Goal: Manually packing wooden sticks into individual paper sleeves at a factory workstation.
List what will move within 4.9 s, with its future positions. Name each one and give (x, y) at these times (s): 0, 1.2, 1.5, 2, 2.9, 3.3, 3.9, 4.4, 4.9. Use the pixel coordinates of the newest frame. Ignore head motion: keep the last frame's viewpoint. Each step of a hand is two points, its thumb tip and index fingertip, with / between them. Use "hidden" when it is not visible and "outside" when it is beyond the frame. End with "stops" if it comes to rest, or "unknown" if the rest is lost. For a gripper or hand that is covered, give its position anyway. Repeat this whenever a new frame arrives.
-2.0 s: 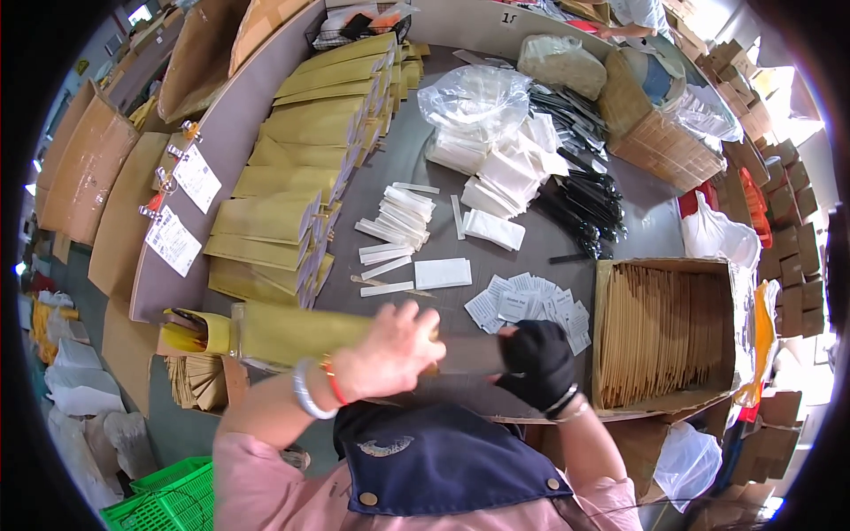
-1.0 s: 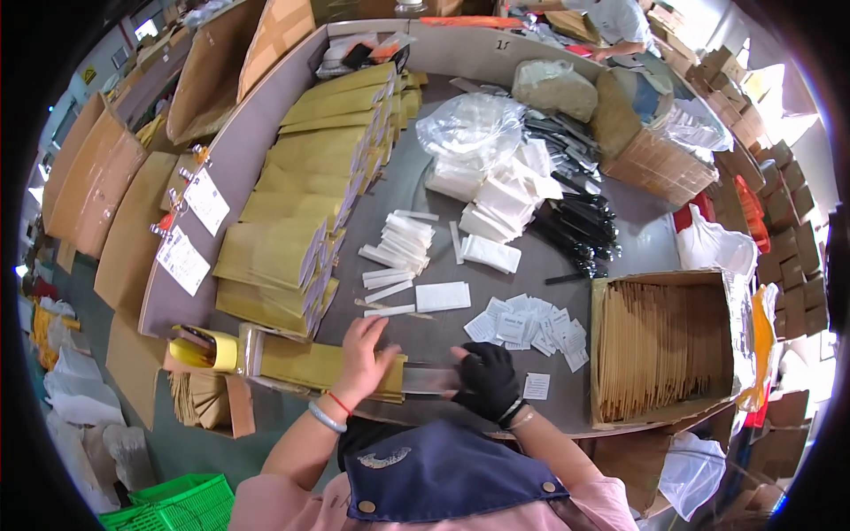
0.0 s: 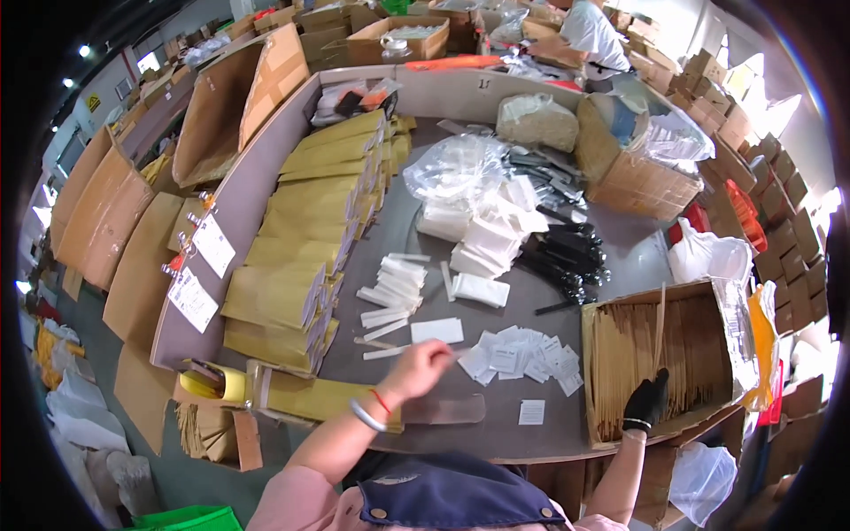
kraft paper sleeve: (325, 401) (325, 401) (325, 401) (325, 401) (325, 401) (325, 401) (325, 401) (327, 403) (360, 408)
folded white napkin: (437, 331) (437, 331) (439, 330) (438, 410) (440, 417) (440, 417) (440, 417) (440, 417) hidden
small printed card: (531, 412) (531, 412) (531, 412) (531, 412) (452, 407) (430, 404) (431, 411) hidden hidden
pair of wooden chopsticks: (660, 332) (633, 498) (617, 487) (675, 465) (556, 287) (569, 281) (479, 395) (480, 416) (456, 419)
wrapped black spoon: hidden hidden hidden hidden hidden (552, 284) (457, 408) (440, 406) hidden
left hand: (451, 359)/(453, 357) (383, 347)/(380, 344) (424, 334)/(419, 323) (428, 405)/(431, 388) (452, 405)/(451, 399) (429, 435)/(434, 416) (426, 442)/(437, 423) (401, 434)/(401, 396) (431, 435)/(437, 397)
right hand: (645, 379)/(652, 373) (595, 523)/(597, 525) (592, 505)/(593, 508) (642, 461)/(637, 459) (559, 302)/(569, 290) (589, 311)/(599, 297) (492, 420)/(495, 400) (490, 421)/(479, 408) (468, 424)/(470, 413)

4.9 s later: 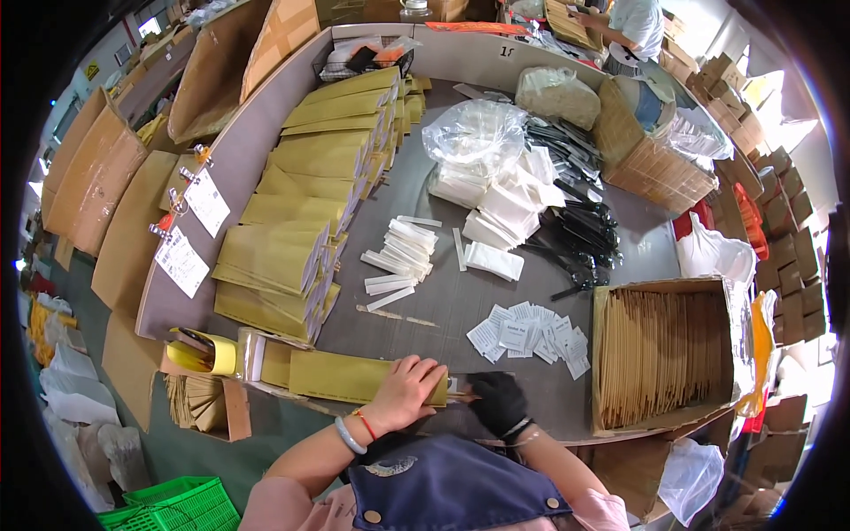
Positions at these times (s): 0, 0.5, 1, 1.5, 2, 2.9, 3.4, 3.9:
metal loading scoop: (458, 388) (461, 386) (463, 384) (484, 391) (489, 367) (480, 382) (483, 384) (448, 397)
kraft paper sleeve: (363, 380) (368, 379) (367, 375) (368, 384) (265, 316) (290, 210) (282, 278) (282, 278)
pile of kraft sleeves: (313, 186) (313, 186) (313, 186) (313, 186) (313, 186) (327, 147) (325, 166) (325, 166)
left hand: (435, 410)/(445, 371) (440, 407)/(452, 369) (439, 402)/(457, 367) (453, 394)/(458, 387) (371, 331)/(372, 326) (347, 230)/(321, 167) (407, 379)/(387, 335) (419, 389)/(385, 339)
right hand: (473, 401)/(475, 389) (459, 392)/(465, 385) (458, 393)/(469, 370) (484, 411)/(490, 376) (520, 404)/(541, 377) (494, 412)/(518, 385) (509, 416)/(525, 382) (470, 418)/(479, 384)

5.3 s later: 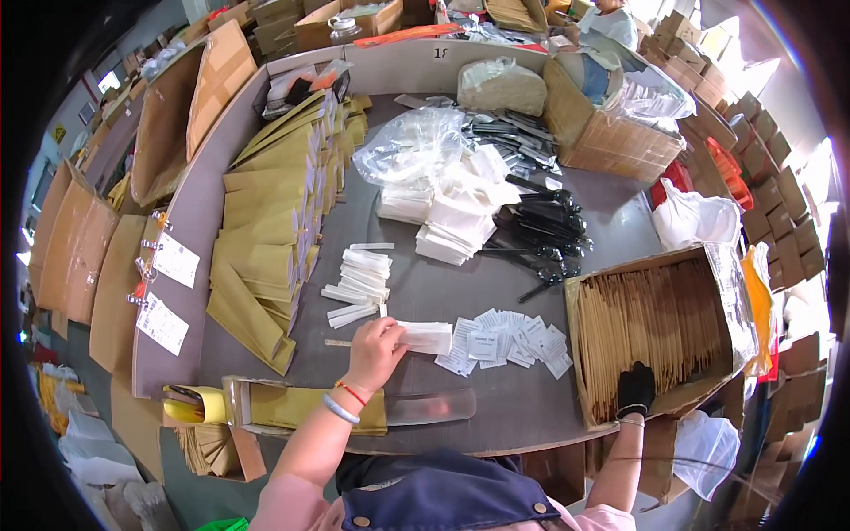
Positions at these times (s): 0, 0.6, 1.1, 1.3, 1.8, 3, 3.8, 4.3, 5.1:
metal loading scoop: (430, 408) (430, 408) (430, 408) (430, 408) (430, 408) (430, 408) (435, 400) (438, 394) (444, 397)
kraft paper sleeve: (308, 408) (308, 408) (308, 408) (308, 408) (308, 408) (308, 408) (330, 407) (308, 397) (245, 339)
small printed card: hidden hidden (485, 349) (483, 355) (432, 405) (436, 402) hidden hidden hidden
pair of wooden chopsticks: hidden (634, 294) (510, 271) (511, 270) (511, 266) (460, 362) hidden hidden hidden
wrapped black spoon: hidden hidden hidden hidden (510, 254) (423, 397) hidden hidden hidden
left hand: (405, 348)/(403, 332) (412, 417)/(416, 402) (472, 368)/(481, 340) (471, 371)/(480, 341) (413, 429)/(416, 403) (413, 440)/(416, 417) (420, 425)/(420, 385) (395, 412)/(407, 400) (392, 405)/(348, 367)
right hand: (623, 372)/(633, 369) (622, 332)/(622, 325) (542, 283)/(543, 275) (544, 281)/(542, 272) (545, 280)/(544, 272) (473, 394)/(478, 385) (429, 417)/(429, 403) (456, 415)/(459, 384) (470, 420)/(474, 385)

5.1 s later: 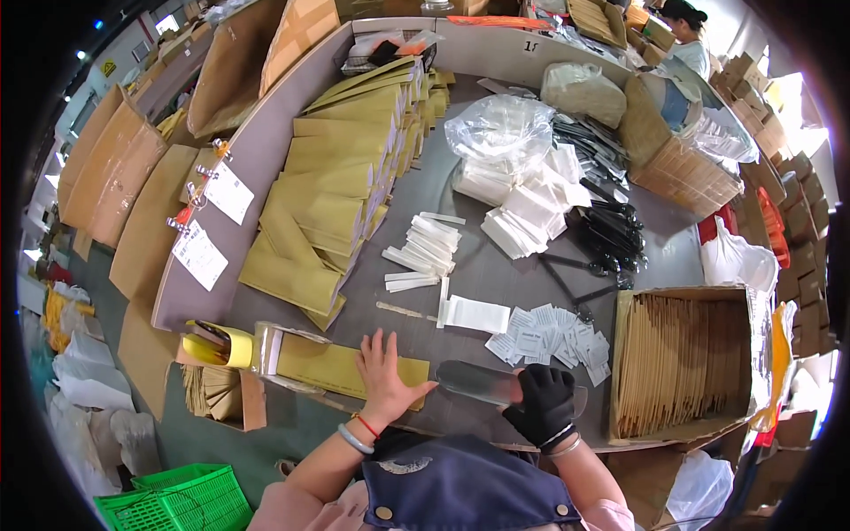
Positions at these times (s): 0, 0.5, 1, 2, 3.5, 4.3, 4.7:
metal loading scoop: (478, 384) (443, 390) (479, 389) stops
folded white napkin: hidden hidden hidden (477, 319) (481, 386) (465, 388) (465, 388)
small printed card: hidden hidden hidden hidden hidden (521, 345) (453, 389)
pair of wooden chopsticks: hidden hidden hidden (611, 386) (640, 326) (642, 340) (562, 341)
wrapped black spoon: (563, 288) (563, 288) (563, 288) (563, 288) (580, 332) (575, 342) (508, 379)
left hand: (428, 382)/(393, 335) (418, 353)/(404, 315) (422, 313)/(416, 310) (461, 329)/(457, 314) (474, 392)/(481, 374) (514, 349)/(516, 334) (444, 406)/(451, 387)
right hand: (506, 411)/(520, 376) (459, 403)/(469, 367) (651, 392)/(655, 393) (570, 392)/(574, 392) (610, 361)/(605, 359) (609, 371)/(603, 371) (545, 382)/(538, 383)

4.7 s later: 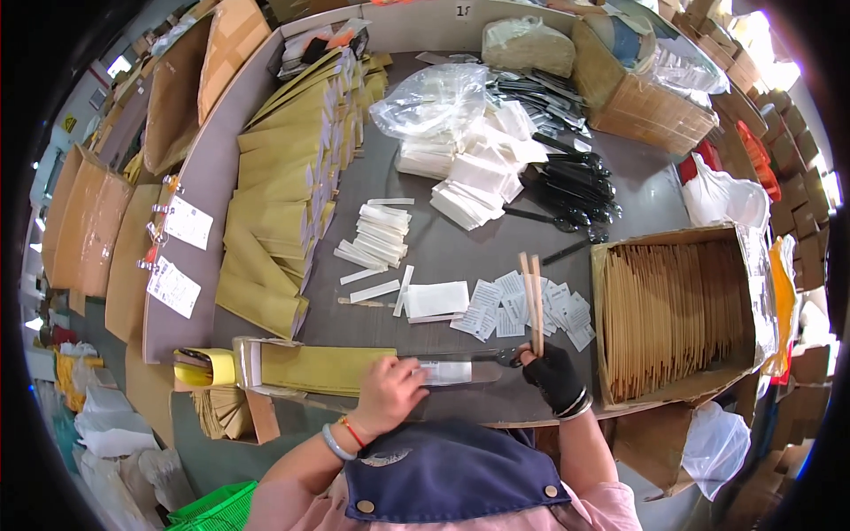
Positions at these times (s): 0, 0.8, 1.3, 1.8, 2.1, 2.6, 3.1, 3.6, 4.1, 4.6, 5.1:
metal loading scoop: (465, 373) (465, 373) (454, 369) (459, 366) (428, 377) (450, 373) stops
kraft paper sleeve: (327, 370) (342, 371) (311, 360) (260, 269) stops
folded white napkin: hidden hidden hidden hidden hidden hidden (439, 299) (449, 337) (441, 375) stops
small printed card: (428, 373) (442, 363) hidden hidden hidden hidden hidden hidden hidden hidden hidden
pair of wooden chopsticks: (534, 308) (460, 373) hidden hidden hidden hidden hidden hidden hidden hidden hidden
pair of wooden chopsticks: hidden hidden hidden hidden hidden hidden hidden (601, 173) (540, 205) (532, 221) (531, 241)
left hand: (421, 391)/(425, 372) (425, 393)/(426, 350) (412, 374)/(415, 369) (407, 372)/(367, 332) (409, 375)/(369, 330) (370, 292)/(368, 292) (418, 312)/(413, 300) (424, 349)/(416, 344) (443, 357)/(443, 331) (467, 340)/(473, 314) (472, 328)/(468, 321)
right hand: (521, 354)/(515, 356) (481, 376)/(481, 367) (476, 388)/(478, 352) (495, 393)/(502, 354) (444, 397)/(450, 360) (639, 346)/(652, 339) (660, 350)/(663, 347) (598, 209)/(598, 204) (566, 217)/(561, 203) (558, 240)/(558, 228) (545, 273)/(559, 260)

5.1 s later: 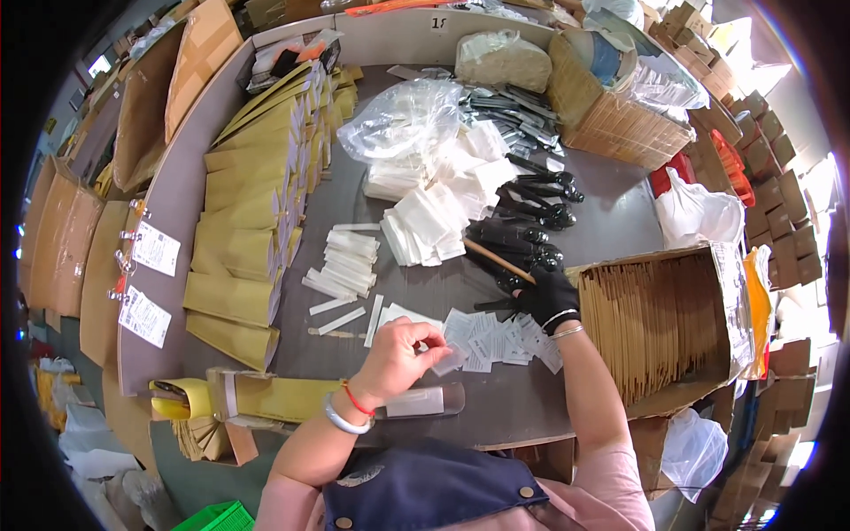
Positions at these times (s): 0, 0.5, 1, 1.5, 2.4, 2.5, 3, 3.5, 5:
kraft paper sleeve: (299, 398) (299, 398) (299, 398) (322, 400) (226, 309) stops
folded white napkin: hidden hidden hidden hidden hidden hidden hidden (413, 325) (420, 403)
small printed card: (448, 358) (408, 400) hidden hidden hidden hidden hidden hidden hidden
pair of wooden chopsticks: (502, 263) (533, 265) (420, 398) (432, 404) hidden hidden hidden hidden hidden
wrapped black spoon: (502, 305) (507, 300) (415, 389) hidden hidden hidden hidden hidden hidden
left hand: (443, 359)/(439, 352) (399, 433)/(405, 409) (382, 427)/(375, 392) (407, 419)/(409, 381) (378, 399)/(336, 359) (378, 401)/(336, 360) (397, 365)/(395, 353) (393, 331)/(389, 319) (442, 372)/(450, 344)
right hand: (517, 295)/(531, 281) (532, 321)/(547, 301) (460, 406)/(455, 384) (435, 406)/(436, 395) (471, 417)/(481, 382) (470, 421)/(478, 386) (525, 368)/(538, 352) (620, 364)/(623, 361) (570, 313)/(573, 309)

